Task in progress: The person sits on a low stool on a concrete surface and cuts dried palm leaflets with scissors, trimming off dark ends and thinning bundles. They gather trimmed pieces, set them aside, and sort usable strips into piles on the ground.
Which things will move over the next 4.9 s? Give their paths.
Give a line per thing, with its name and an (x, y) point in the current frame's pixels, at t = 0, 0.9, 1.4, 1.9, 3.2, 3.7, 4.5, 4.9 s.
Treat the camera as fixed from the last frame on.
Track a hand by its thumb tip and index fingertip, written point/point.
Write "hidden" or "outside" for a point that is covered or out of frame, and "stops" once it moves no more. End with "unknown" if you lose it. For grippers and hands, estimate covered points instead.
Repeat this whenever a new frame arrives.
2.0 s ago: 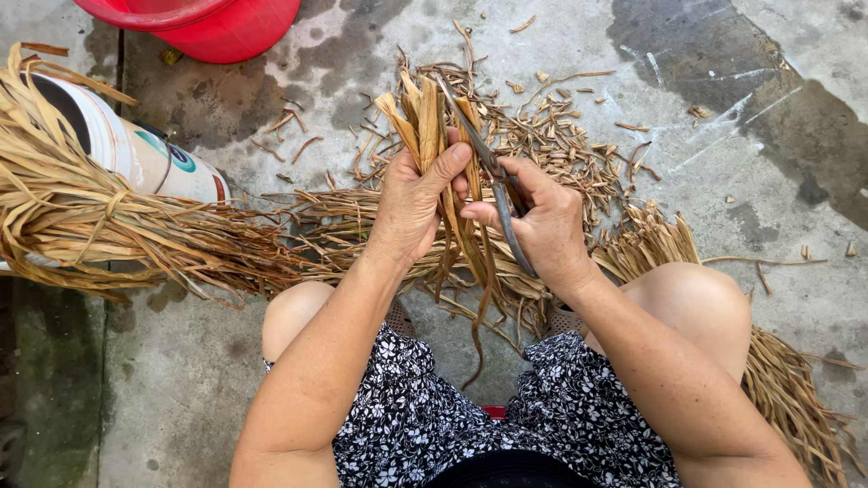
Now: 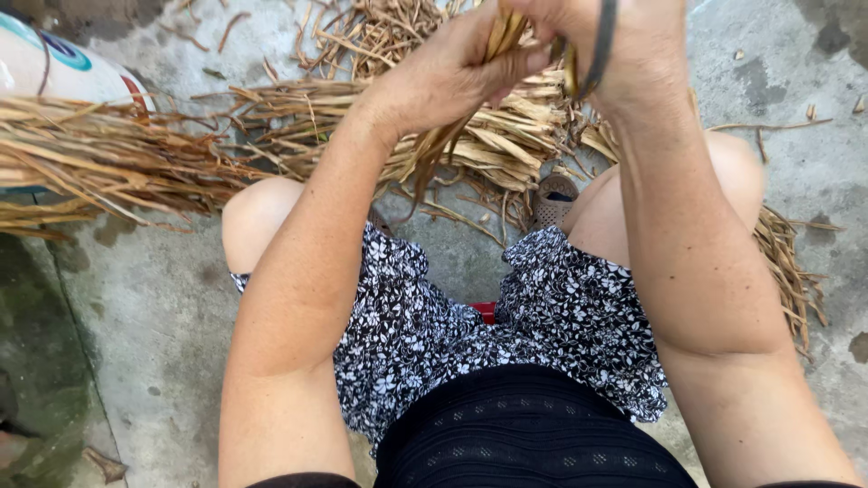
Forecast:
metal scissors: hidden (606, 42) (654, 67) (700, 90) hidden outside (702, 138) (796, 125)
bunch of dried palm leaflets: (491, 61) (523, 73) (580, 90) (634, 106) hidden outside (693, 177) hidden
single thin dried leaf strip: hidden (451, 250) (471, 272) (477, 102) hidden hidden hidden hidden
left hand: (546, 61)/(537, 49) (436, 26)/outside (450, 244)/(472, 224) (495, 135)/(503, 130) (577, 185)/(599, 107) (548, 164)/(554, 119) (509, 137)/(512, 106) (417, 104)/(411, 90)

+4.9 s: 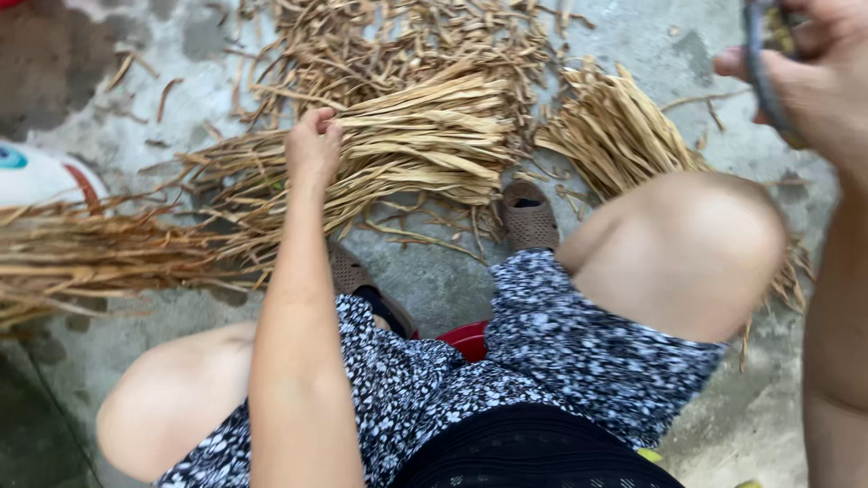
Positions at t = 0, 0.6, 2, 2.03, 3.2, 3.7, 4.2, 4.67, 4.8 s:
metal scissors: (768, 61) (436, 11) (497, 43) (498, 40) outside outside outside outside outside
bunch of dried palm leaflets with one wide leaf: hidden hidden (295, 59) (291, 57) (336, 68) (359, 104) (354, 98) (300, 78) (315, 76)
left hand: (343, 116)/(335, 101) (372, 102)/(375, 79) (328, 83)/(309, 58) (325, 80)/(309, 53) (376, 72)/(392, 50) (351, 69)/(421, 65) (402, 113)/(423, 85) (352, 75)/(365, 44) (369, 73)/(370, 45)
right hand: (723, 64)/(736, 40) (463, 69)/outside (462, 31)/(499, 16) (460, 28)/(489, 8) outside (424, 30)/outside (421, 32)/outside (424, 39)/outside (394, 83)/outside

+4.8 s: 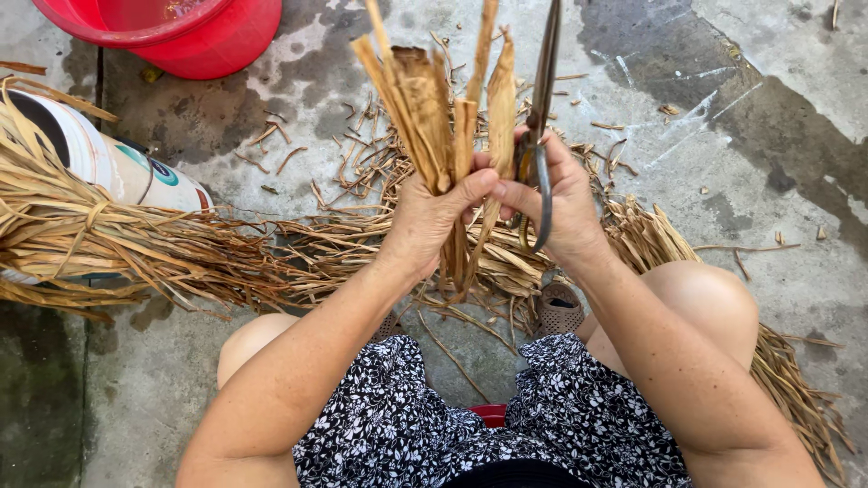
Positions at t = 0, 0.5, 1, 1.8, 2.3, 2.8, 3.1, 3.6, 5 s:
metal scissors: (534, 136) (527, 154) (530, 172) (546, 137) (523, 169) (516, 168) (514, 169) (513, 169) (559, 124)
bunch of dried palm leaflets with one wide leaf: (450, 169) (380, 148) (374, 157) (381, 162) (382, 161) (381, 165) (385, 169) (390, 171) (461, 192)
left hand: (482, 174)/(483, 160) (412, 143)/(414, 134) (415, 163)/(416, 152) (411, 156)/(430, 150) (415, 159)/(422, 163) (417, 163)/(423, 168) (420, 167)/(426, 171) (423, 173)/(429, 177) (478, 190)/(495, 205)
right hand: (496, 182)/(510, 140) (516, 204)/(526, 144) (517, 213)/(525, 162) (525, 190)/(536, 152) (508, 212)/(520, 165) (506, 215)/(511, 181) (501, 218)/(515, 174) (503, 217)/(518, 179) (504, 170)/(529, 131)

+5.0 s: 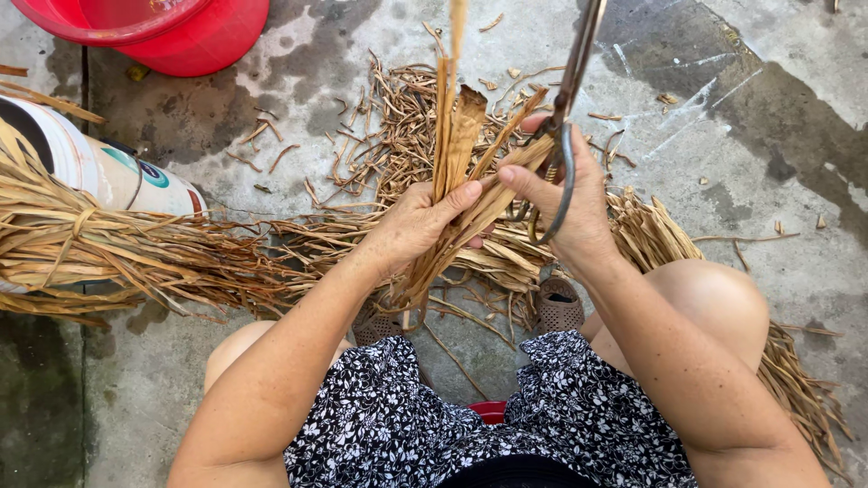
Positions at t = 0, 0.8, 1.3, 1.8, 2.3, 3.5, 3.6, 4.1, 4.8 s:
metal scissors: (560, 119) (576, 89) (636, 63) (591, 83) (609, 76) (529, 146) (506, 160) (500, 172) (549, 122)
bunch of dried palm leaflets with one wide leaf: (458, 192) (468, 192) (466, 184) (492, 185) (474, 171) (391, 143) (383, 142) (395, 155) (440, 173)
left hand: (477, 191)/(494, 205) (484, 196)/(496, 197) (488, 183)/(492, 206) (513, 209)/(501, 214) (487, 178)/(491, 185) (429, 149)/(423, 149) (422, 149)/(416, 143) (429, 166)/(426, 153) (464, 182)/(468, 181)
right hand: (503, 170)/(528, 128) (522, 156)/(540, 108) (547, 124)/(585, 82) (524, 150)/(559, 99) (548, 135)/(569, 96) (506, 190)/(512, 139) (497, 207)/(503, 153) (491, 217)/(491, 184) (520, 167)/(529, 127)

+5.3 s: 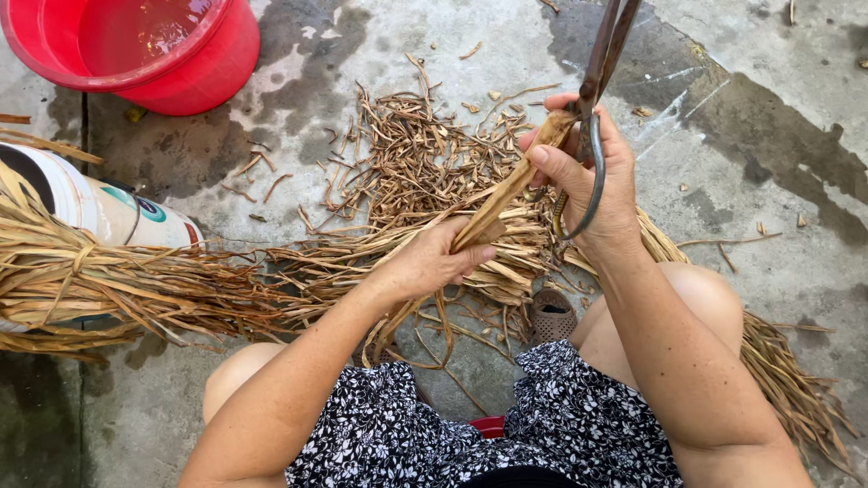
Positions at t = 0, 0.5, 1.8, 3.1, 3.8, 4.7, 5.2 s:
metal scissors: (589, 102) (571, 118) (519, 156) (485, 190) (504, 198) hidden hidden
bunch of dried palm leaflets with one wide leaf: (477, 224) (440, 212) (376, 194) (423, 226) (414, 210) (513, 210) (647, 251)
left hand: (492, 244)/(490, 241) (467, 214)/(471, 213) (409, 189)/(412, 187) (461, 231)/(452, 228) (444, 185)/(442, 182) (532, 235)/(528, 199) (453, 240)/(459, 207)
right hand: (534, 149)/(554, 103) (520, 169)/(535, 119) (496, 190)/(503, 166) (486, 218)/(487, 171) (472, 217)/(474, 163) unknown

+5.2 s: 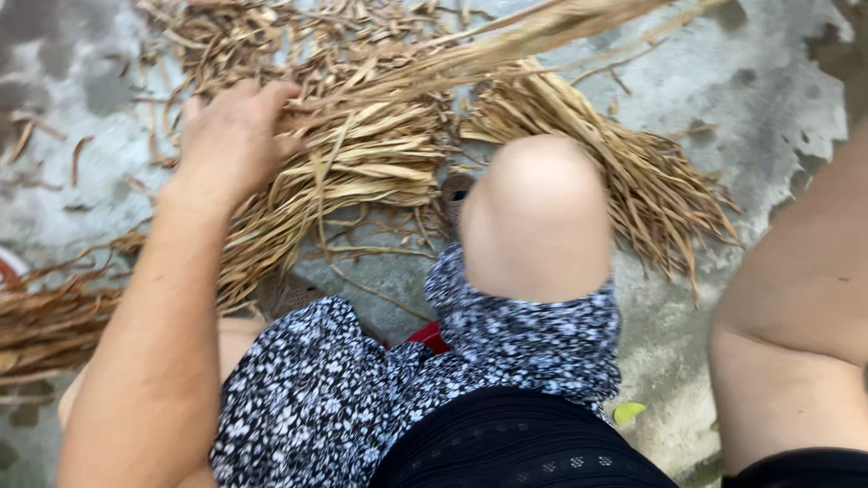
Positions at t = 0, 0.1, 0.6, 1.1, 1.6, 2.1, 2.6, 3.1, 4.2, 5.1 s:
metal scissors: hidden hidden (628, 40) (532, 66) (590, 43) (336, 44) outside outside outside outside
bunch of dried palm leaflets with one wide leaf: (529, 81) (557, 82) (669, 88) (591, 106) hidden hidden hidden hidden hidden hidden
pair of dried palm leaflets: hidden hidden hidden hidden hidden hidden hidden hidden (370, 5) outside
left hand: (302, 143)/(291, 96) (297, 152)/(283, 83) (292, 161)/(275, 113) (278, 152)/(262, 106) (238, 177)/(219, 143) (296, 180)/(295, 174) (294, 207)/(292, 199) (327, 170)/(303, 166) (369, 97)/(402, 94) (276, 16)/(299, 7)

